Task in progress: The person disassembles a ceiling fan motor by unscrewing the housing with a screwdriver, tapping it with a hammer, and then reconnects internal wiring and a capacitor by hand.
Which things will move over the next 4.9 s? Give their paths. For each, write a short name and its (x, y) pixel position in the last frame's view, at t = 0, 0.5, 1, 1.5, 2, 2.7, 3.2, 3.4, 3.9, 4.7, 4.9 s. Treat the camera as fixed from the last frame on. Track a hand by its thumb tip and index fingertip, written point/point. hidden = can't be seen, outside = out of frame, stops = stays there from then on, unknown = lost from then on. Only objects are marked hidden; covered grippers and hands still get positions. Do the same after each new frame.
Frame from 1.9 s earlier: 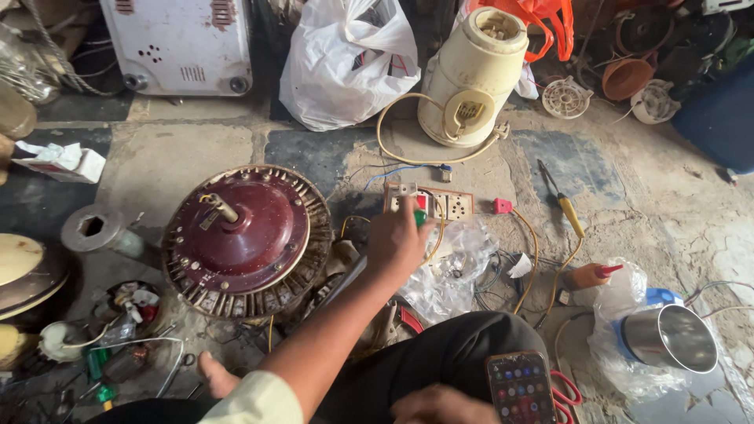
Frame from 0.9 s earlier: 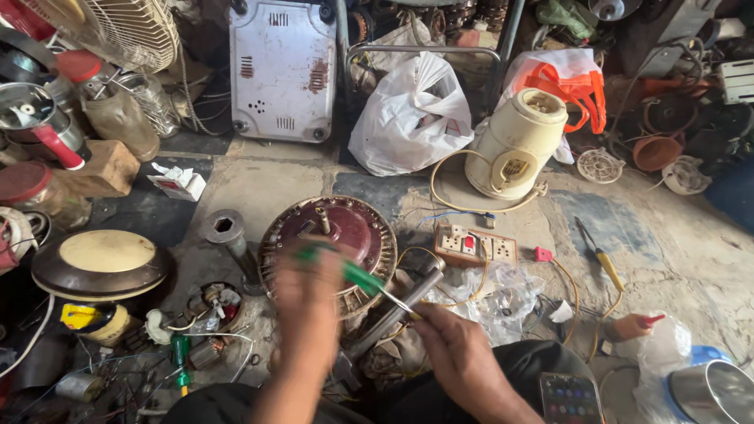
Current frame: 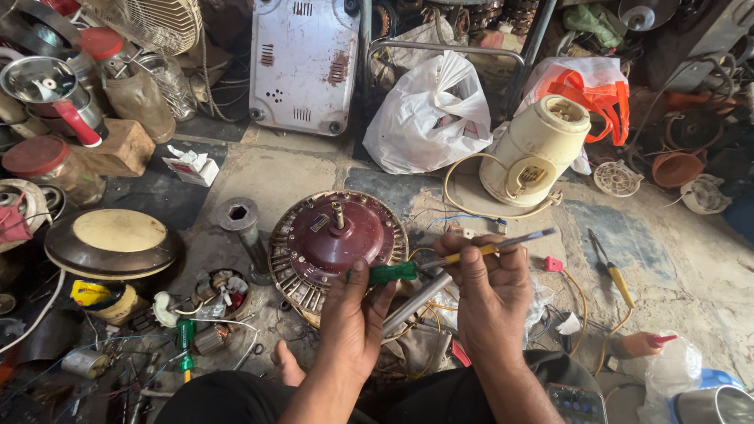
short green-handled screwdriver: (415, 270) (420, 277) (479, 193) (409, 177) (405, 176) (397, 176) (405, 178) (404, 179) (398, 177) (420, 205) (436, 191)
left hand: (358, 264)/(367, 261) (415, 289)/(392, 267) (345, 211)/(343, 203) (353, 221)/(350, 211) (350, 219)/(352, 206) (350, 218)/(352, 208) (351, 220)/(351, 210) (352, 221)/(351, 212) (355, 220)/(355, 210) stops
right hand: (470, 256)/(475, 244) (450, 265)/(429, 261) (490, 191)/(505, 163) (415, 171)/(424, 126) (416, 167)/(419, 118) (391, 169)/(390, 133) (402, 172)/(416, 128) (402, 171)/(417, 129) (396, 171)/(405, 133) (434, 203)/(439, 185) (449, 194)/(457, 176)

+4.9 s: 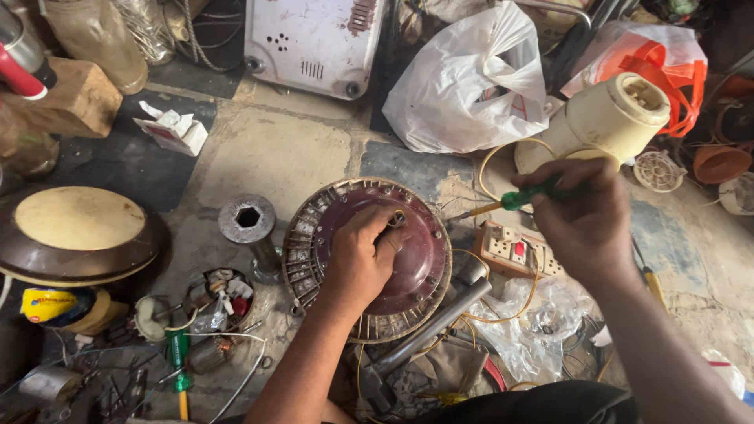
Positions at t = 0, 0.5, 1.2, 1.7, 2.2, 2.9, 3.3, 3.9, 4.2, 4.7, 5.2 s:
short green-handled screwdriver: (512, 200) (500, 207) (504, 217) (492, 214) (570, 250) (533, 277) (499, 240) (471, 231) (493, 230) (464, 237) (464, 232)
maroon ceiling fan motor: (383, 250) (382, 249) (380, 257) (373, 253) (376, 263) (378, 258) (378, 259) (372, 261) (371, 263) (371, 262) (376, 259)
left hand: (405, 231)/(401, 211) (408, 229)/(404, 210) (413, 235)/(407, 214) (412, 229)/(404, 210) (408, 247)/(374, 197) (394, 239)/(323, 214) (401, 243)/(341, 200) (406, 250)/(345, 200) (407, 249)/(348, 199) (410, 252)/(351, 200) (412, 248)/(353, 203)
right hand: (527, 205)/(549, 187) (529, 202)/(543, 183) (536, 228)/(502, 211) (494, 204)/(498, 204) (572, 272)/(580, 254) (561, 300)/(535, 264) (528, 261)/(501, 234) (499, 230)/(474, 219) (497, 235)/(501, 223) (500, 243)/(502, 222) (487, 234)/(498, 214)

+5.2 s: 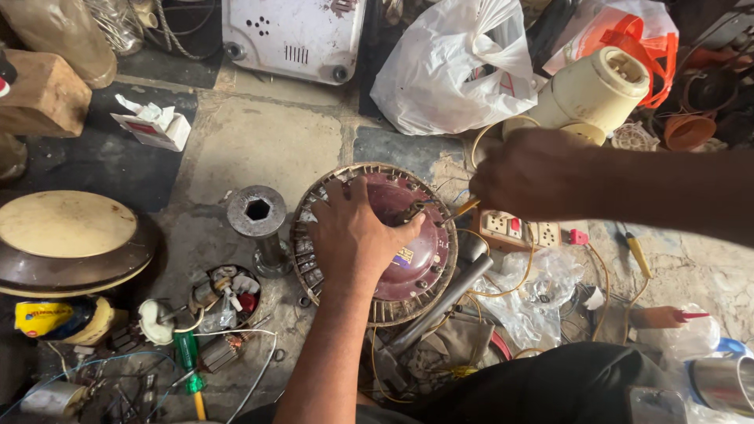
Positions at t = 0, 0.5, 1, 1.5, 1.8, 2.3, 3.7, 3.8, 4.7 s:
short green-handled screwdriver: (470, 204) (475, 207) (491, 238) (453, 234) (497, 216) (522, 239) (497, 231) (488, 233) (498, 235)
left hand: (421, 222)/(360, 182) (419, 225)/(359, 183) (407, 205)/(381, 197) (409, 211)/(402, 194) (407, 211)/(375, 181) (415, 221)/(343, 179) (426, 226)/(357, 185) (426, 224)/(359, 184) (419, 230)/(357, 182)
right hand: (492, 204)/(502, 184) (490, 206)/(508, 185) (472, 250)/(475, 243) (430, 250)/(444, 235) (485, 228)/(496, 206) (527, 256)/(522, 228) (505, 241)/(525, 229) (501, 238)/(530, 230) (492, 231)/(499, 228)

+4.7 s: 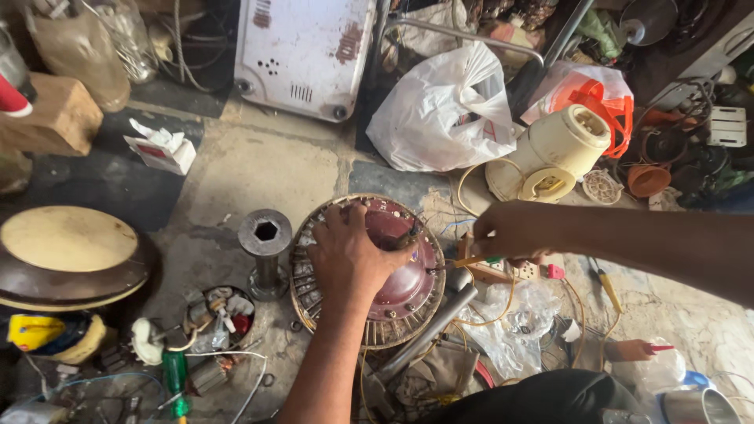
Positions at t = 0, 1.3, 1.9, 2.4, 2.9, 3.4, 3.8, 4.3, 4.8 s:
short green-handled screwdriver: (483, 259) hidden hidden hidden hidden hidden hidden hidden outside
maroon ceiling fan motor: (379, 259) (391, 254) (376, 256) (389, 267) (403, 270) (402, 270) (384, 269) (401, 264) (382, 250)
steel-handled hammer: (418, 342) (492, 325) (557, 293) (520, 279) (500, 299) (610, 297) (534, 280) (489, 318) (485, 347)
left hand: (413, 253)/(357, 209) (392, 222)/(363, 201) (365, 216)/(418, 220) (361, 228)/(412, 230) (369, 233)/(404, 214) (369, 222)/(405, 213) (364, 230)/(402, 219) (368, 223)/(384, 213) (382, 236)/(342, 213)
right hand: (478, 256)/(484, 253) (434, 373)/(416, 350) (510, 333)/(519, 313) (471, 302)/(484, 298) (458, 331)/(465, 323) (542, 317)/(536, 306) (475, 309)/(483, 304) (453, 341)/(461, 336) (455, 357)/(456, 359)

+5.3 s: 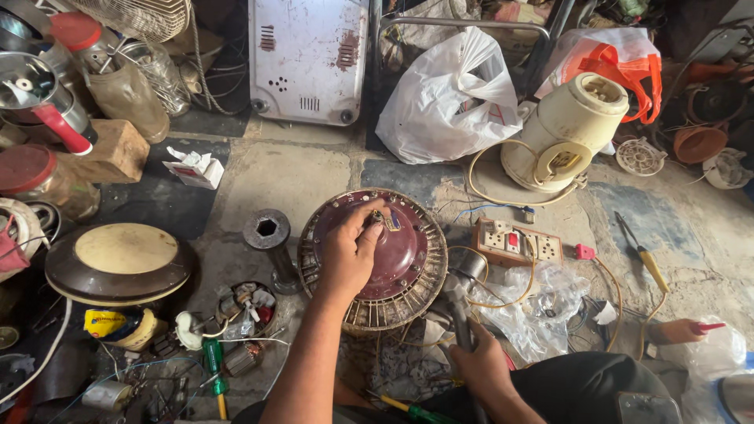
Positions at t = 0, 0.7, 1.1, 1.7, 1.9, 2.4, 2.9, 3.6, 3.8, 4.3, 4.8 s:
maroon ceiling fan motor: (377, 247) (372, 245) (366, 248) (366, 247) (364, 247) (378, 242) (509, 224) (537, 308) (498, 286) (390, 231) (354, 232)
steel-handled hammer: (463, 330) (448, 349) (431, 327) stops
left hand: (381, 228)/(382, 203) (386, 216)/(362, 214) (329, 228)/(324, 208) (320, 212)/(325, 204) (321, 214)/(324, 206) (340, 231)/(334, 210) outside/(534, 229) (527, 394)/(510, 272) (455, 305)/(433, 261) (302, 212)/(322, 203) (295, 221)/(294, 208)
right hand: (452, 348)/(469, 321) (441, 316)/(448, 290) (363, 228)/(361, 203) (358, 222)/(368, 208) (344, 219)/(380, 210) (402, 144)/(396, 165) outside outside (693, 61)/(632, 124) (411, 127)/(395, 156) (349, 162)/(352, 191)

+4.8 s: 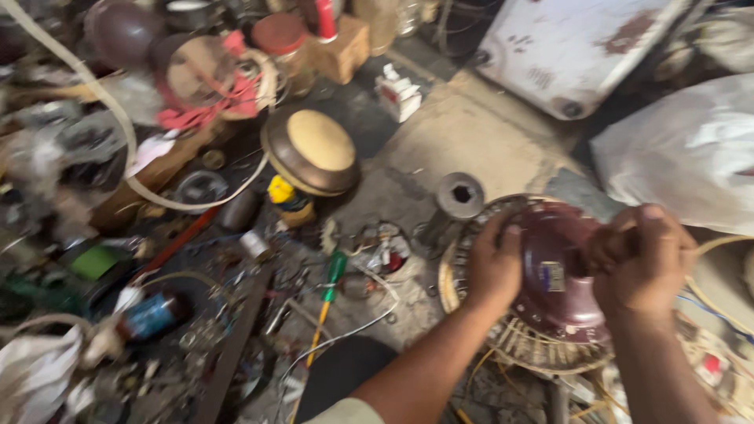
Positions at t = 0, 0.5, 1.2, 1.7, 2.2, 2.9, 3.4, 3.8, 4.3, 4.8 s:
maroon ceiling fan motor: (560, 271) (552, 263) (585, 271) stops
steel-handled hammer: (556, 400) (556, 400) (556, 400) outside outside outside stops
long green-handled screwdriver: (325, 309) (325, 309) (346, 283) (335, 278) (472, 360) outside outside outside outside outside
left hand: (514, 229)/(513, 212) (502, 229)/(496, 209) (344, 304)/(329, 297) (332, 306)/(318, 299) (448, 338)/(441, 301) outside outside (579, 390)/(584, 368) (596, 346)/(581, 324) (582, 326)/(567, 312)
right hand: (646, 213)/(621, 244) (586, 252)/(597, 241) outside outside outside outside outside outside outside outside

